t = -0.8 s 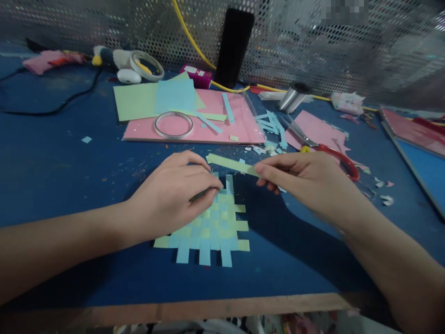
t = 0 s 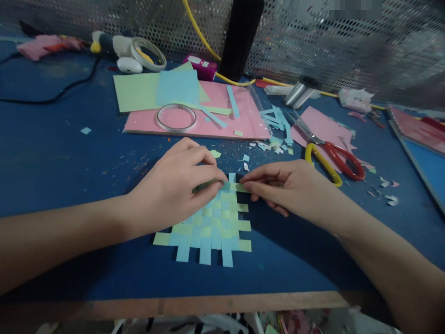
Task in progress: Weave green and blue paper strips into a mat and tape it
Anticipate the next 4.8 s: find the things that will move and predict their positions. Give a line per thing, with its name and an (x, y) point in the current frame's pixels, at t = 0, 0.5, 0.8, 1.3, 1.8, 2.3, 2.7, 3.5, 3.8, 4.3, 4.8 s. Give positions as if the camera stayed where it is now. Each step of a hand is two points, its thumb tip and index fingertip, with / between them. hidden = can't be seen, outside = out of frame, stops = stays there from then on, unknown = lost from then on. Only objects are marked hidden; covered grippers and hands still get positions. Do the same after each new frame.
green paper strip: (241, 187) (240, 188) (239, 189) (238, 190) (237, 191) (246, 200) (250, 201) (257, 202) stops
left hand: (219, 179)/(225, 182) (219, 178)/(223, 182) (217, 176)/(223, 180) (202, 190)/(225, 165) (205, 191)/(230, 167) (215, 187)/(225, 156) (220, 199)/(226, 160) (218, 196)/(208, 175) (223, 210)/(210, 179) (226, 207)/(206, 182) (222, 203)/(213, 182)
right hand: (244, 187)/(238, 187) (237, 186)/(235, 188) (236, 188)/(234, 190) (238, 186)/(235, 190) (236, 192)/(237, 193) (239, 201)/(245, 201) (239, 199)/(246, 201) (241, 192)/(249, 207) (241, 188)/(249, 206) (239, 193)/(248, 205) (239, 193)/(248, 206)

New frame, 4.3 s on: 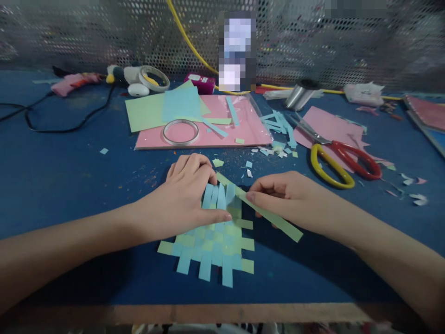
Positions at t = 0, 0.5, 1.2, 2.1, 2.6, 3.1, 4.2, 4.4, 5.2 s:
left hand: (231, 215)/(210, 191) (226, 210)/(216, 190) (218, 199)/(228, 181) (213, 193)/(227, 175) (217, 191)/(226, 179) (214, 190)/(231, 179) (215, 189)/(218, 166) (215, 189)/(221, 164) (218, 186)/(229, 168)
right hand: (241, 200)/(252, 211) (241, 200)/(253, 212) (240, 200)/(251, 210) (240, 200)/(252, 210) (241, 200)/(251, 210) (241, 199)/(250, 209) (245, 198)/(244, 201) (245, 198)/(245, 203) (243, 194)/(247, 202)

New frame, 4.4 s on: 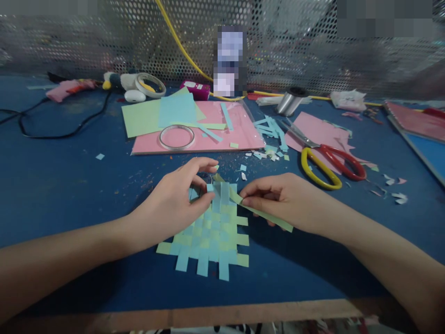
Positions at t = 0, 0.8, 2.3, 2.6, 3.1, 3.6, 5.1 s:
green paper strip: (250, 205) (252, 203) (249, 201) (247, 200) (234, 195) (234, 189) (231, 194)
left hand: (210, 192)/(216, 168) (213, 190)/(223, 172) (204, 192)/(218, 175) (206, 193)/(219, 180) (211, 195)/(217, 180) (210, 192)/(218, 179) (197, 201)/(193, 175)
right hand: (239, 201)/(240, 205) (238, 197)/(242, 204) (237, 195)/(241, 206) (238, 196)/(243, 206) (236, 196)/(233, 197) (240, 193)/(244, 190) (234, 196)/(232, 196)

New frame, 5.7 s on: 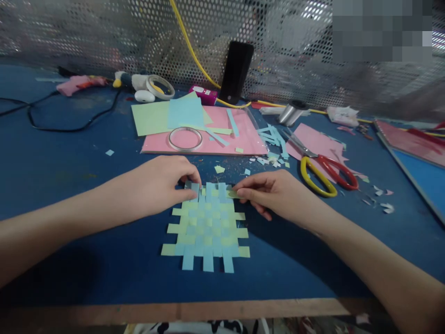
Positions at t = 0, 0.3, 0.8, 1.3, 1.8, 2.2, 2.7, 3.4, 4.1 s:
woven green and blue paper mat: (207, 226) (208, 226) (205, 226) (205, 229) (207, 230) (207, 231) (207, 233) (208, 235) (208, 243)
green paper strip: (232, 194) (231, 194) (236, 194) (236, 197) (236, 194) (235, 195) (234, 196) (226, 196) (221, 202)
left hand: (200, 194)/(196, 189) (199, 188)/(197, 191) (203, 186)/(199, 189) (206, 186)/(204, 187) (206, 188)/(206, 187) (206, 187)/(206, 187) (205, 187)/(208, 190) (202, 194)/(209, 187) (194, 202)/(190, 196)
right hand: (236, 193)/(233, 195) (234, 191)/(232, 195) (237, 192)/(232, 190) (236, 199)/(239, 200) (241, 193)/(243, 197) (239, 198)/(240, 198) (235, 197)/(237, 199) (233, 203)/(239, 200) (230, 202)/(234, 205)

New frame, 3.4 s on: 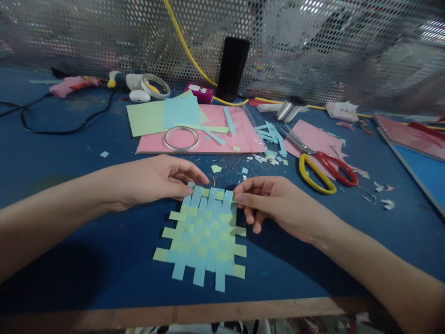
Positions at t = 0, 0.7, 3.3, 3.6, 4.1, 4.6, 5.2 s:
woven green and blue paper mat: (204, 236) (204, 244) (210, 224) stops
left hand: (198, 194)/(205, 186) (190, 203)/(186, 197) unknown
right hand: (229, 203)/(235, 200) (226, 202)/(231, 204) (236, 198)/(237, 196) (232, 199)/(232, 198) (237, 195)/(238, 198) stops

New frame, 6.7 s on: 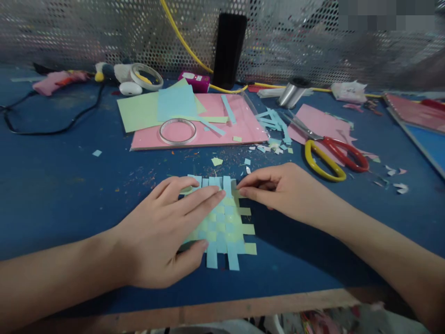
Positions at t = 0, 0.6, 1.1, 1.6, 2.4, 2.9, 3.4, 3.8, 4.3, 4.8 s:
left hand: (198, 234)/(225, 198) (200, 241)/(222, 202) (175, 190)/(180, 184) (199, 220)/(183, 188) (198, 219)/(181, 193) (208, 295)/(232, 251) (205, 288)/(233, 253) (197, 233)/(194, 204) (195, 218)/(185, 195) (194, 216)/(184, 199)
right hand: (237, 190)/(235, 193) (243, 193)/(236, 189) (251, 193)/(227, 197) (233, 205)/(235, 176) (235, 205)/(242, 192) (250, 198)/(242, 192) (241, 189)/(244, 197) (240, 189)/(243, 195) stops

